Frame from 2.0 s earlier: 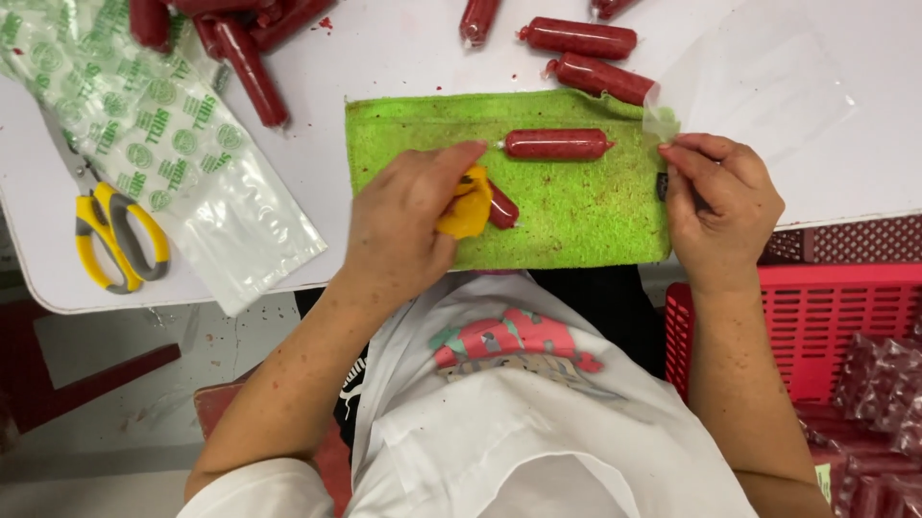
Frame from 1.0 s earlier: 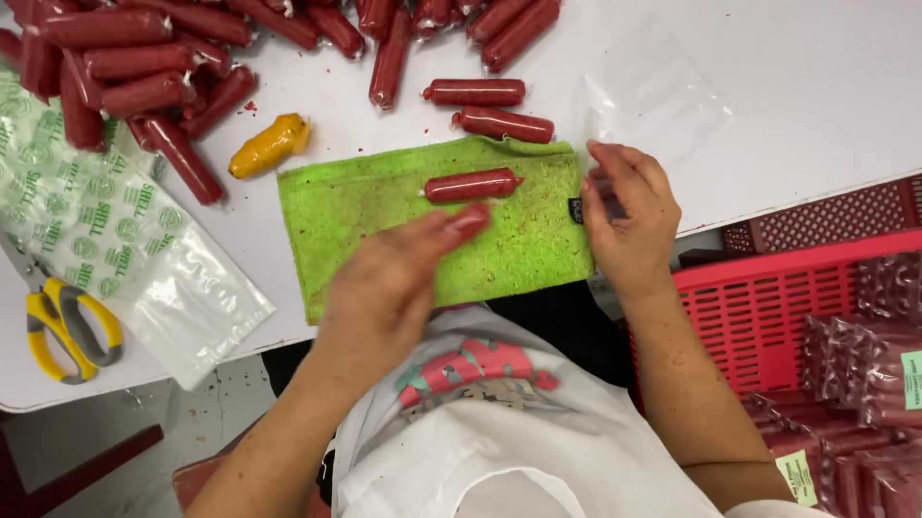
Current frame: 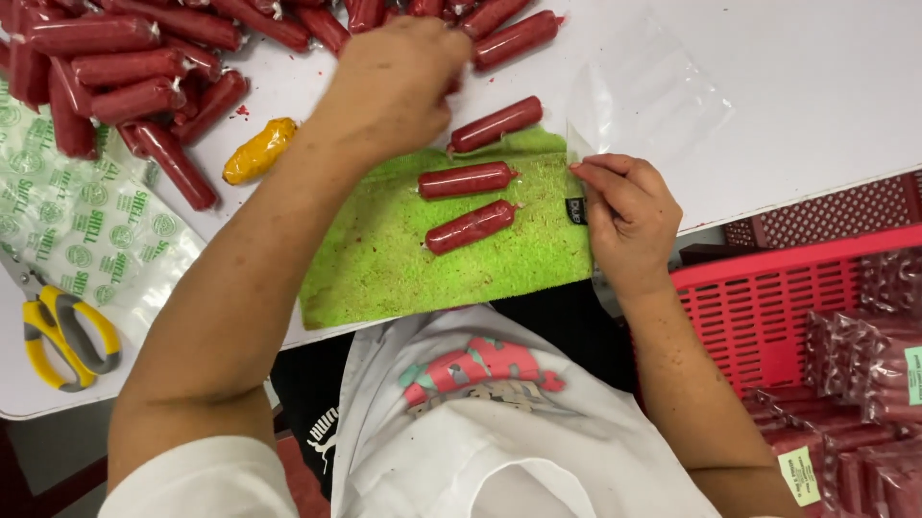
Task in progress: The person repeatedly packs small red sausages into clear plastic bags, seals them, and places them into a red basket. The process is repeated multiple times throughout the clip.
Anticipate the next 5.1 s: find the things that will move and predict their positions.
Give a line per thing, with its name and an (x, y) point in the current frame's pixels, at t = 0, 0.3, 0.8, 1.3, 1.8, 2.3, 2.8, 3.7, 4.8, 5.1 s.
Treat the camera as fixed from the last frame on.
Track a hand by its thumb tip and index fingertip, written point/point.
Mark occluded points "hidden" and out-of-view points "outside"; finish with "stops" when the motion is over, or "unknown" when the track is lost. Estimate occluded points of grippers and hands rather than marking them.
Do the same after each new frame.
clear plastic bag: (644, 98) (643, 98) (642, 94) (644, 104) (639, 104) (626, 102) (558, 185) (500, 202) (438, 216) (441, 220)
red sausage: (470, 227) (470, 227) (470, 227) (487, 226) (499, 202) (457, 220) (465, 280) (511, 245) (483, 249) (481, 256)
red sausage: (465, 180) (465, 180) (465, 180) hidden hidden hidden hidden hidden (474, 228) (472, 233)
red sausage: (469, 143) (464, 178) (467, 177) hidden hidden hidden hidden (499, 208) (464, 181) (462, 187)
red sausage: (494, 125) (494, 125) (512, 100) (484, 180) (483, 170) (431, 189) (447, 188) (473, 188) (444, 164) (441, 171)
red sausage: (375, 60) (375, 60) (375, 60) (375, 60) (375, 60) (375, 60) (375, 60) (375, 60) (375, 60) (393, 54)
left hand: (438, 96)/(448, 87) (446, 211)/(432, 204) (496, 110)/(500, 91) (487, 242)/(501, 202) (472, 234)/(512, 221) (402, 258)/(410, 191) (482, 291)/(480, 248) (460, 296)/(464, 212) (401, 266)/(416, 250) (383, 92)/(368, 46)
right hand: (598, 182)/(576, 166) (588, 173)/(573, 166) (593, 183)/(572, 170) (583, 183)/(565, 167) (575, 187)/(564, 155) (574, 211)/(573, 179) (505, 276)/(453, 224) (449, 299)/(393, 238) (511, 202)/(498, 165) (508, 208)/(500, 153)

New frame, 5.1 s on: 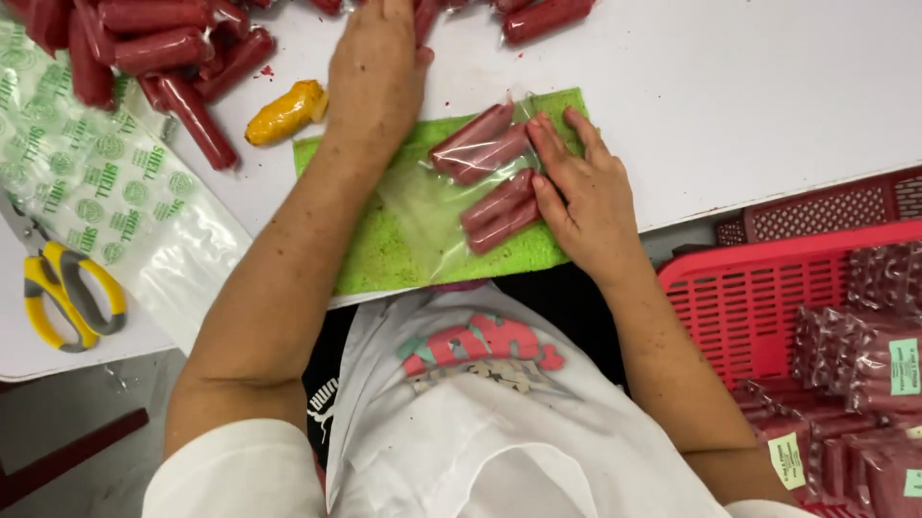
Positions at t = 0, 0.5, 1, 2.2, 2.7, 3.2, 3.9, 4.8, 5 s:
clear plastic bag: (468, 187) (462, 188) (480, 179) (502, 165) (526, 151) (539, 157) (502, 183) stops
red sausage: (506, 226) (506, 226) (521, 219) (563, 142) (580, 148) (569, 180) (554, 224) (541, 229) (541, 229)
red sausage: (498, 203) (498, 203) (522, 194) (543, 134) (558, 136) (553, 164) (547, 202) stops
red sausage: (491, 155) (491, 155) (498, 149) (493, 129) (505, 125) (518, 137) (534, 154) (549, 162) (549, 162)
red sausage: (471, 138) (471, 138) (477, 133) (464, 127) (481, 120) (531, 105) (528, 131) (553, 134) (553, 134)
red sausage: (425, 20) (369, 253) (488, 187) (520, 129) (532, 128) (535, 150) (539, 179) stops
left hand: (413, 58)/(402, 9) (362, 275)/(358, 246) (437, 223)/(436, 216) (450, 243)/(441, 232) (571, 182)/(550, 171) (512, 181)/(507, 172) (458, 295)/(441, 216) (417, 249)/(400, 209) (369, 235)/(336, 200)
right hand: (536, 177)/(533, 121) (536, 179)/(530, 120) (591, 118)/(573, 52) (513, 202)/(489, 165) (550, 246)/(541, 246) (535, 182)/(510, 172) (556, 157)/(535, 124) (619, 70)/(613, 23) outside

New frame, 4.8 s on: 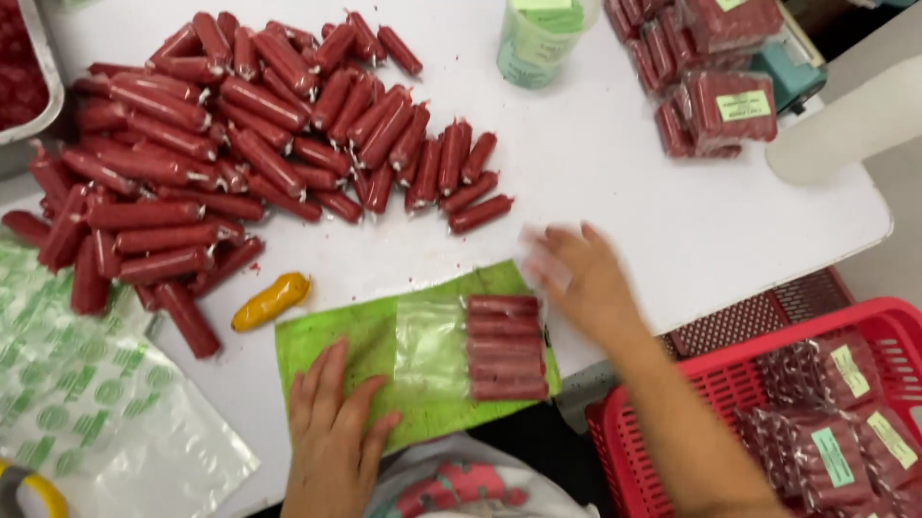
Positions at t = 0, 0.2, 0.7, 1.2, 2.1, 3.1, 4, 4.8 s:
clear plastic bag: (473, 347) (473, 347) (473, 347) (473, 347) (492, 344) (494, 362) (507, 331) (651, 176)
pale green paper label: hidden outside (555, 3) (441, 295) (499, 350) hidden hidden hidden
left hand: (395, 418)/(379, 383) (348, 408)/(319, 380) (345, 408)/(329, 391) (417, 304)/(411, 301) (495, 356)/(487, 352) (478, 445)/(437, 319) (478, 360)/(478, 314) (440, 378)/(442, 353)
right hand: (540, 259)/(529, 228) (569, 10)/(556, 1) outside (471, 308)/(473, 259) (517, 407)/(501, 296) (552, 344)/(550, 339) (529, 342)/(560, 256) unknown

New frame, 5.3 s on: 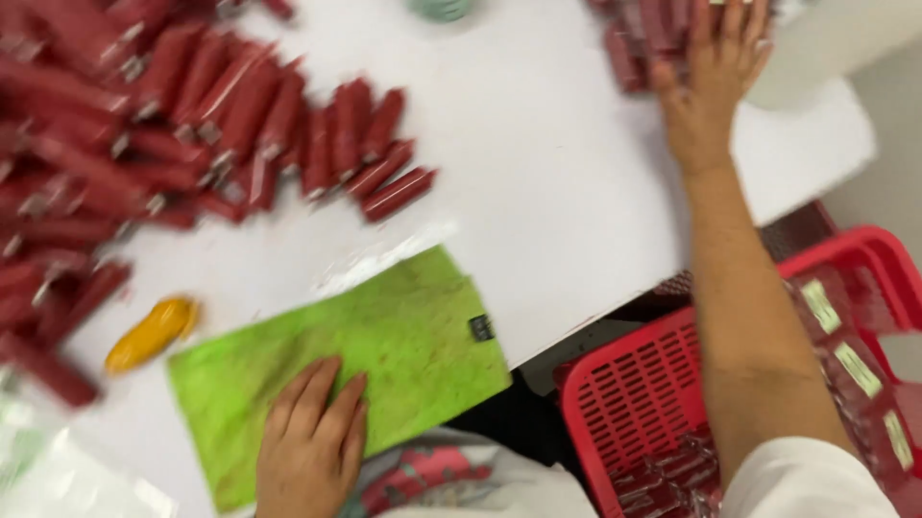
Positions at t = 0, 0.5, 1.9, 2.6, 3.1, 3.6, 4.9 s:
clear plastic bag: (677, 22) hidden (715, 69) (715, 69) hidden hidden hidden
clear plastic bag: hidden outside (531, 293) (535, 266) (555, 296) hidden (437, 361)
bunch of red sausages: (375, 167) (375, 167) (414, 195) (372, 140) (379, 246) (388, 377) (413, 455)
red sausage: (382, 124) (382, 124) (382, 124) (462, 124) (464, 264) stops
left hand: (362, 407)/(361, 378) outside (438, 228)/(449, 185) (444, 132)/(452, 107) (341, 165)/(365, 135) (371, 446)/(400, 342) (399, 494)/(405, 414)
right hand: (659, 55)/outside (557, 257)/(556, 234) (510, 369)/(503, 331) (524, 335)/(501, 333) (526, 353)/(495, 329) (481, 359)/(450, 328) (418, 425)/(405, 408)

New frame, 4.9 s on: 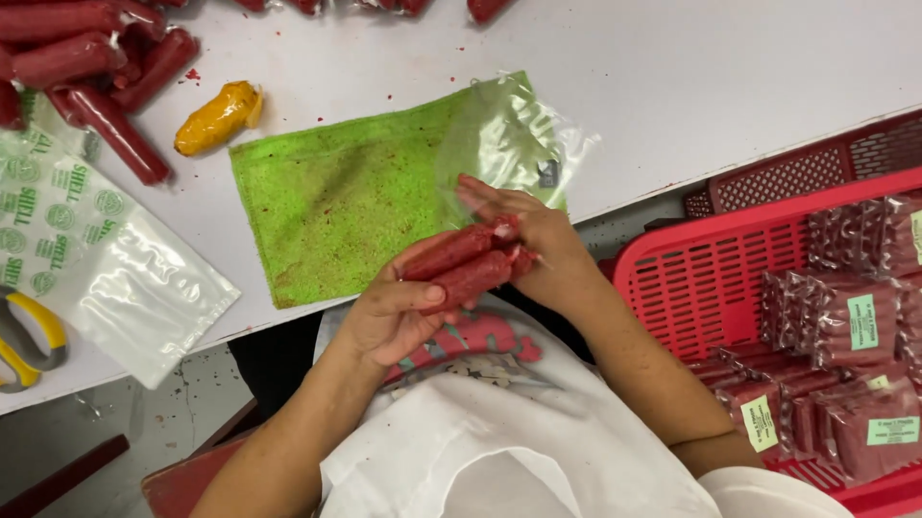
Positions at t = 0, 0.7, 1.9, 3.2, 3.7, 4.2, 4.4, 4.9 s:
clear plastic bag: (516, 144) (536, 142) (446, 131) (363, 196) (339, 215) (339, 215) (335, 214) (373, 205)
bunch of red sausages: (464, 265) (478, 222) (459, 126) (380, 190) (352, 209) (352, 209) (349, 208) (385, 191)
red sausage: (487, 7) hidden hidden hidden (468, 164) (197, 327) (300, 264) (345, 228)
left hand: (444, 302)/(456, 237) (480, 253)/(484, 193) (433, 174)/(426, 129) (338, 246)/(373, 205) (207, 319)/(243, 266) (192, 351)/(167, 326) (293, 286)/(280, 269) (305, 267)/(302, 273)
right hand: (470, 242)/(462, 218) (471, 248)/(441, 188) (503, 109)/(498, 70) unknown

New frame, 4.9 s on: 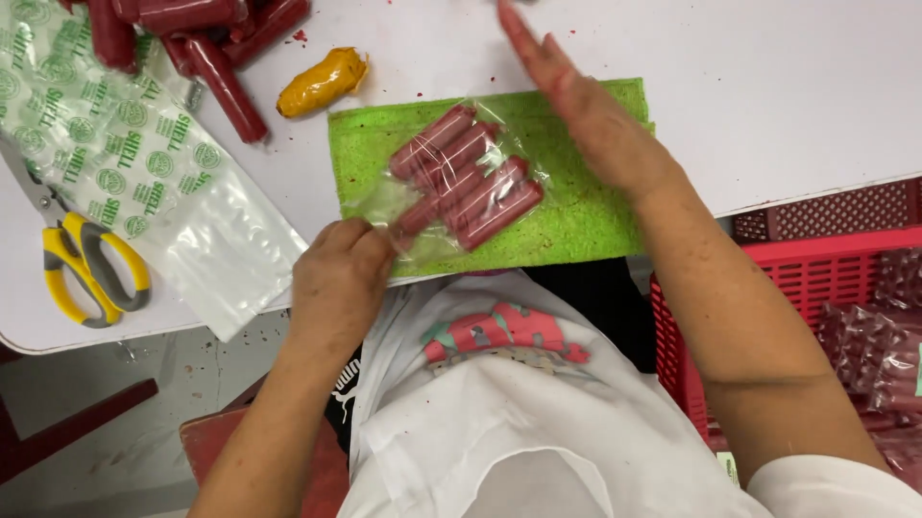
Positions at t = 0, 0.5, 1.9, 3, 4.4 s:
clear plastic bag: (449, 187) (524, 158) (543, 163) (522, 165) (518, 157)
bunch of red sausages: (467, 174) (534, 129) (551, 145) (545, 172) (563, 158)
red sausage: (429, 207) hidden (555, 146) hidden (562, 161)
left hand: (390, 242)/(386, 247) (470, 217)/(421, 182) (550, 190)/(539, 156) (499, 228)/(435, 106) (396, 206)/(390, 187)
right hand: (582, 84)/(505, 8) (519, 291)/(544, 180) (518, 268)/(517, 260) (490, 247)/(510, 127) outside

